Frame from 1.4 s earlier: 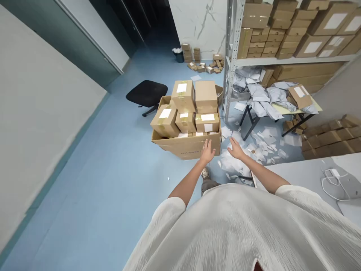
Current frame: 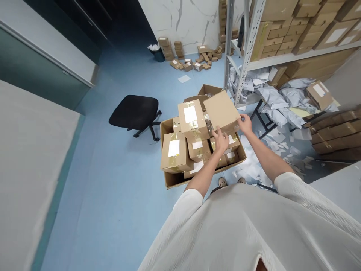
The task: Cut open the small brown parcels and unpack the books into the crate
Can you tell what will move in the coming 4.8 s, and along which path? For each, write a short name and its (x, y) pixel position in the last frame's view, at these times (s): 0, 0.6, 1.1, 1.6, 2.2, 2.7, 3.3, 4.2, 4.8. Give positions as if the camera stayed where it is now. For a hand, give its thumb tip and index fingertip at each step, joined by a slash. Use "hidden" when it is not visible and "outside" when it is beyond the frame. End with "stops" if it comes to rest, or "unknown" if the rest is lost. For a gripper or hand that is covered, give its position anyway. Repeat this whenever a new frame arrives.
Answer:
long brown cardboard parcel: (222, 112) (270, 119) (327, 164) (344, 202) (341, 204) (357, 221) stops
small brown parcel with white labels: (192, 118) (192, 118) (192, 118) (192, 118) (192, 118) (192, 118) (192, 118) (212, 114) (283, 135)
left hand: (226, 134)/(218, 126) (263, 146)/(259, 130) (312, 187)/(315, 169) (331, 219)/(337, 203) (323, 207)/(328, 195) (279, 171)/(278, 158) (216, 148)/(212, 135) (212, 136)/(205, 124) (275, 158)/(275, 142)
right hand: (237, 118)/(238, 116) (284, 136)/(284, 134) (345, 190)/(343, 187) outside/(359, 231) (357, 230)/outside (297, 169)/(297, 163) (225, 140)/(224, 136) (216, 132)/(223, 119) (284, 158)/(293, 147)

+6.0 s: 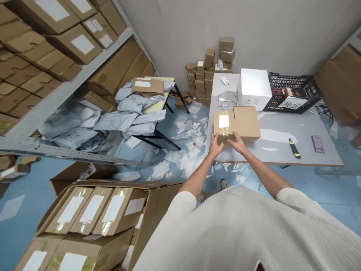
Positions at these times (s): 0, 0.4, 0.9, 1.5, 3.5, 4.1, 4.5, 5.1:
small brown parcel with white labels: (85, 255) (85, 255) (85, 255) (85, 255) (85, 255) outside (80, 205) (196, 142)
left hand: (223, 143)/(219, 132) (221, 144)/(219, 134) (187, 158)/(183, 148) (118, 226)/(107, 219) (100, 260)/(94, 260) outside (97, 225)/(73, 222) (195, 157)/(191, 147)
right hand: (227, 140)/(232, 131) (230, 142)/(232, 136) (195, 151)/(192, 147) (127, 211)/(123, 207) (99, 252)/(101, 245) outside/(36, 256) (94, 212)/(101, 196) (205, 151)/(206, 144)

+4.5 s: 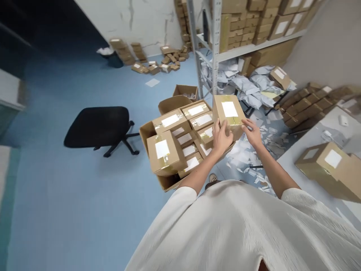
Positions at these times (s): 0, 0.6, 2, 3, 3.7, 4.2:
small brown parcel with white labels: (229, 115) (303, 145) (334, 159) (321, 149) (314, 147) (314, 145)
left hand: (230, 132)/(227, 120) (295, 153)/(295, 144) (320, 165)/(320, 159) (313, 153)/(304, 148) (297, 146)/(299, 145) (299, 147)/(302, 139)
right hand: (241, 126)/(241, 121) (307, 157)/(307, 153) (330, 170)/(329, 169) (314, 158)/(314, 157) (309, 159)/(313, 156) (316, 159)/(317, 156)

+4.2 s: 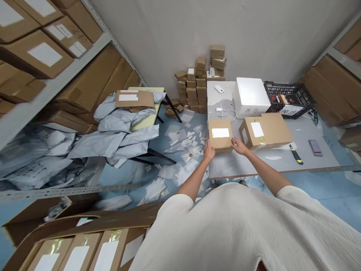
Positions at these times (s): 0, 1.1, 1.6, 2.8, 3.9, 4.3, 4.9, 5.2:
long brown cardboard parcel: (275, 129) (275, 129) (275, 129) (275, 129) (270, 126) (266, 130) (268, 129) (263, 130)
small brown parcel with white labels: (254, 132) (247, 129) (244, 130) (241, 132) stops
left hand: (214, 147)/(210, 137) (248, 142)/(245, 136) (230, 145)/(230, 138) (232, 148)/(235, 140) (266, 145)/(260, 137) (261, 150)/(256, 142) (267, 151)/(265, 143) (271, 151)/(268, 144)

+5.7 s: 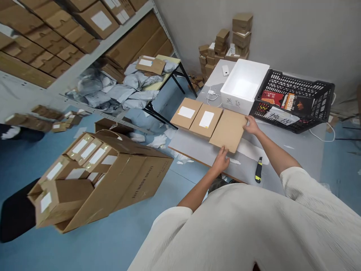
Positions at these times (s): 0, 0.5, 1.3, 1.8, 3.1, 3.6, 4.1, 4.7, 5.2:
long brown cardboard parcel: (228, 131) (245, 137) (249, 147) stops
black and yellow utility knife: (258, 171) (258, 171) (258, 171) (258, 171) (258, 171) (258, 171) (260, 171) (268, 173) (285, 168)
left hand: (228, 158)/(229, 150) (230, 154)/(234, 148) (232, 147)/(235, 137) (237, 136)/(235, 126) (231, 147)/(233, 137) (244, 153)/(248, 147) (245, 152)/(248, 146) (245, 153)/(249, 147) (238, 150)/(242, 145)
right hand: (243, 127)/(244, 117) (264, 144)/(269, 138) (265, 161)/(271, 156) (266, 149)/(275, 142) (273, 165)/(273, 163) (259, 175)/(261, 176) (254, 169)/(257, 173) (261, 173)/(267, 174) (283, 171)/(280, 171)

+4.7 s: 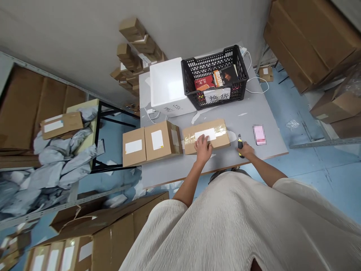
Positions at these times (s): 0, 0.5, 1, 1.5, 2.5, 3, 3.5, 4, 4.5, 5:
black and yellow utility knife: (240, 146) (247, 133) (204, 136) (198, 139) (199, 137) (207, 133) (221, 129) (239, 126) stops
left hand: (209, 144)/(209, 137) (200, 147)/(202, 140) (198, 151)/(199, 142) (199, 154)/(199, 144) (199, 153)/(199, 143) (198, 150)/(197, 141) (198, 148)/(196, 140) (197, 149)/(196, 140) (222, 144)/(220, 132) (223, 146)/(220, 133)
right hand: (237, 149)/(243, 146) (248, 137)/(248, 137) (209, 138)/(209, 135) (201, 142)/(201, 137) (203, 139)/(203, 136) (210, 135)/(210, 133) (224, 130)/(224, 129) (243, 127)/(242, 126) (246, 128)/(244, 128) (241, 130)/(240, 129)

